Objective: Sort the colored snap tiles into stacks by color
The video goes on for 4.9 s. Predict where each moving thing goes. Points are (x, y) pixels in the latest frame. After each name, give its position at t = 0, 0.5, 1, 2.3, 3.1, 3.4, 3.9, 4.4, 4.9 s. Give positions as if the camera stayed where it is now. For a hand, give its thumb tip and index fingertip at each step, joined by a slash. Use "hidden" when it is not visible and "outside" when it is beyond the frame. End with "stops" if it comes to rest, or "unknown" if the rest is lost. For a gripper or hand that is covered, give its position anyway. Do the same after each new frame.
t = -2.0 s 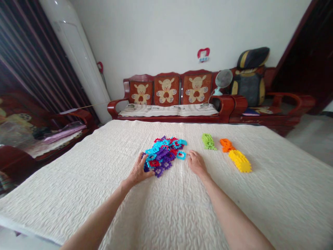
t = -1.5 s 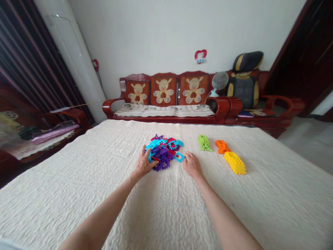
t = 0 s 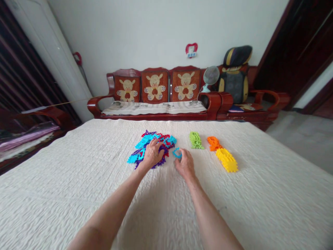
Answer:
left hand: (162, 150)/(163, 143) (170, 148)/(171, 142) (167, 144)/(170, 144) (166, 141)/(167, 137) (163, 157)/(164, 151) (160, 154)/(160, 149) (160, 153)/(159, 145) stops
right hand: (178, 159)/(177, 150) (178, 160)/(177, 152) (180, 159)/(179, 151) (183, 157)/(181, 148) (179, 159)/(178, 151) (176, 156)/(177, 146) (167, 148)/(168, 143) (167, 145)/(169, 140) (168, 146)/(166, 145)

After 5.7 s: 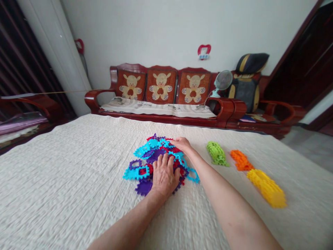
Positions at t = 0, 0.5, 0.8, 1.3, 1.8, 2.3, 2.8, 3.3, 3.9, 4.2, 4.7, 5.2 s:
light blue square frame tile: (192, 175) (192, 175) (192, 175) (192, 175) (192, 175) (192, 175) (192, 175) (192, 175) (184, 174) (182, 169) hidden hidden
red square frame tile: (170, 140) (178, 142) (178, 143) (186, 150) (183, 151) (180, 153) (176, 154) (177, 153) (183, 150) (183, 151) (183, 151) (190, 157)
pile of purple, blue and red tiles: (156, 162) (156, 162) (156, 162) (156, 162) (156, 162) (154, 162) (152, 164) (149, 162) stops
left hand: (177, 168)/(174, 157) (177, 169)/(174, 157) (177, 169)/(174, 157) (177, 168)/(174, 157) (171, 168)/(171, 157) (164, 166)/(166, 159) (161, 161)/(162, 158) (181, 174)/(179, 168) (187, 181)/(183, 179) (185, 178)/(184, 177) stops
right hand: (170, 142)/(173, 144) (180, 144)/(181, 144) (183, 143)/(183, 142) (190, 145)/(186, 146) (178, 150)/(175, 147) (175, 152)/(171, 148) (179, 149)/(174, 143) (180, 157)/(174, 150) (186, 155)/(180, 146) (185, 155)/(180, 147) (184, 155)/(180, 149) (193, 155)/(189, 150)

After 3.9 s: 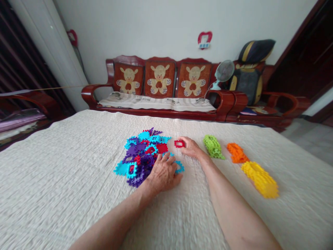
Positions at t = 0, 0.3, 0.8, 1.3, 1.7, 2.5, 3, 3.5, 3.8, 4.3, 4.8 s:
red square frame tile: (180, 144) (180, 144) (179, 145) (186, 151) (187, 152) (187, 153) (188, 150) (192, 146) (192, 153) (191, 153) (206, 172)
left hand: (181, 174)/(177, 172) (179, 170)/(179, 170) (179, 171)/(180, 170) (179, 171)/(180, 171) (179, 171)/(180, 169) (176, 170)/(178, 172) (180, 165)/(182, 167) (180, 166)/(183, 167) (181, 166)/(182, 167) (178, 172)/(182, 168) (175, 187)/(178, 182)
right hand: (182, 149)/(176, 140) (181, 149)/(176, 141) (180, 148)/(176, 142) (189, 148)/(185, 144) (187, 157)/(188, 145) (187, 157)/(186, 150) (190, 156)/(188, 149) (195, 151)/(190, 146) (196, 150)/(192, 145) (196, 151)/(192, 147) (204, 176)/(205, 166)

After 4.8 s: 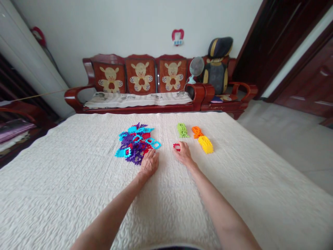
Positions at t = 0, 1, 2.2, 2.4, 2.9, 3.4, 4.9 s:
red square frame tile: (177, 147) (177, 147) (185, 143) stops
left hand: (157, 157)/(159, 155) (156, 158)/(158, 158) (157, 158)/(160, 157) (157, 158)/(160, 156) (157, 157)/(159, 157) (156, 158)/(157, 158) (144, 160)/(146, 156)
right hand: (175, 148)/(176, 143) (175, 150)/(179, 143) (185, 146)/(188, 140) (184, 145)/(188, 140) (185, 145)/(188, 139) (183, 145)/(183, 140) (173, 148)/(170, 149)

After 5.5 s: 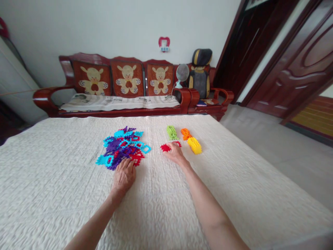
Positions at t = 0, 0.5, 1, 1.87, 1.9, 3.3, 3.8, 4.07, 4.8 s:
solid red square tile: (165, 148) (176, 144) stops
red window-pattern tile: (136, 160) (136, 160) (136, 160) (137, 161) (137, 161) (142, 163) (153, 154) (167, 153) (165, 153)
right hand: (166, 152)/(166, 146) (174, 145)/(178, 142) (175, 145)/(178, 140) (138, 168)/(136, 164) (139, 168)/(137, 164) (142, 169)/(143, 159) (154, 159)/(152, 150) (170, 155)/(164, 148) (165, 156)/(164, 148)

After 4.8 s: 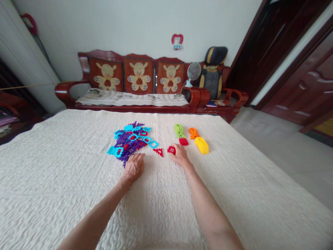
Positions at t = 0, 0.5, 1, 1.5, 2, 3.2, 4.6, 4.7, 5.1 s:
red window-pattern tile: (172, 150) (183, 141) (181, 143) (183, 141) (183, 141) (183, 141) hidden hidden hidden
red square frame tile: hidden hidden hidden hidden hidden (158, 134) (182, 140) (183, 140) (186, 140)
right hand: (171, 153)/(171, 145) (186, 142)/(182, 135) (180, 145)/(176, 139) (144, 143)/(140, 141) (141, 137)/(138, 135) (163, 133)/(160, 134) (182, 138)/(184, 136) (182, 138)/(185, 137) (172, 142)/(172, 138)

